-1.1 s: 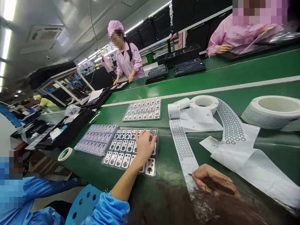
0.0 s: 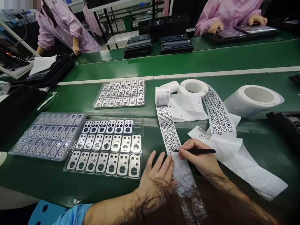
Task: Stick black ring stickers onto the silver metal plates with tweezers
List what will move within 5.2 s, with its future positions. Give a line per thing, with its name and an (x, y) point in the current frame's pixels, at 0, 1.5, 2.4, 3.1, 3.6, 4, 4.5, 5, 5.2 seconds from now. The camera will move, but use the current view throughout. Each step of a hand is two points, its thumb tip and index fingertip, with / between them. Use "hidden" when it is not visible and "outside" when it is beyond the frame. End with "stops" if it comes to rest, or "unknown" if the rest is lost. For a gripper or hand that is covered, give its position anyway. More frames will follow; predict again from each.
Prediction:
black tweezers: (195, 151) (201, 169) (196, 173) (195, 173) (195, 173) (195, 174) (197, 179) (203, 187) (201, 184)
left hand: (178, 177)/(172, 161) (165, 190)/(171, 184) (164, 186)/(169, 179) stops
right hand: (177, 149)/(184, 153) (181, 171)/(192, 177) (177, 172)/(187, 181) (177, 172)/(186, 181) (176, 171)/(186, 180) (176, 172)/(185, 180) (178, 177)/(186, 185) (181, 179)/(185, 189) (180, 176)/(185, 183)

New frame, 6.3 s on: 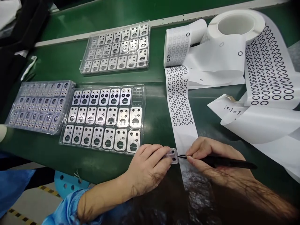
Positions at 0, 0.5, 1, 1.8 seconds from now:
black tweezers: (218, 161) (214, 161) (227, 156) (227, 158)
silver metal plate: (170, 156) (170, 156) (170, 155) (164, 164)
left hand: (169, 162)/(172, 159) (167, 162)/(171, 159) (165, 164)/(171, 154) (164, 158)/(172, 162)
right hand: (187, 155)/(199, 164) (188, 156)/(196, 165) (195, 148)/(207, 156) (194, 151)/(205, 157)

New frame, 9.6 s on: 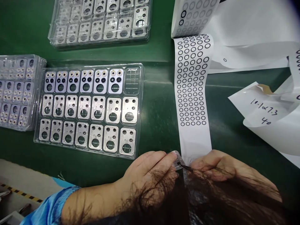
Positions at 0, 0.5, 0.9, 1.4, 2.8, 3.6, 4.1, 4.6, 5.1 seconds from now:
black tweezers: (202, 174) (202, 174) (202, 174) (203, 174) (201, 173) (233, 176) (262, 180) outside hidden
silver metal plate: (175, 160) (175, 160) (175, 160) (175, 160) (175, 159) (177, 158) (185, 194) hidden hidden
left hand: (171, 176)/(176, 168) (172, 177)/(176, 168) (171, 176)/(175, 167) (171, 175)/(174, 168) (169, 177)/(177, 166) (172, 175)/(181, 161) (171, 171)/(176, 169) (183, 148)/(188, 139) (229, 104)/(227, 101)
right hand: (222, 176)/(211, 187) (219, 178)/(208, 191) (217, 170)/(205, 181) (214, 172)/(206, 188) (203, 171)/(204, 192) unknown

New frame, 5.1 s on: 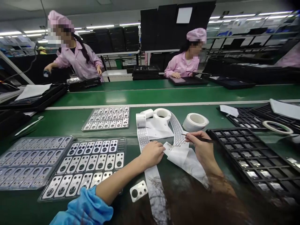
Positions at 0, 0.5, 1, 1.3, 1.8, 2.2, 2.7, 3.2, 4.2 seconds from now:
black tweezers: (198, 138) (196, 142) (200, 143) (199, 143) (196, 146) (195, 146) stops
left hand: (162, 152)/(163, 151) (180, 148)/(178, 140) (177, 143)/(177, 140) stops
right hand: (185, 134)/(189, 137) (186, 138)/(188, 142) (189, 139)/(191, 142) (188, 140)/(191, 144) (186, 143)/(188, 146) (186, 144)/(188, 147) (186, 144)/(188, 148) (185, 144)/(189, 148) (184, 143)/(186, 147)

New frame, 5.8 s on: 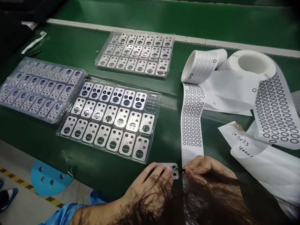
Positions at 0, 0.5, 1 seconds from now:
black tweezers: (204, 174) (200, 168) hidden
right hand: (195, 172)/(196, 177) (198, 161)/(190, 175) unknown

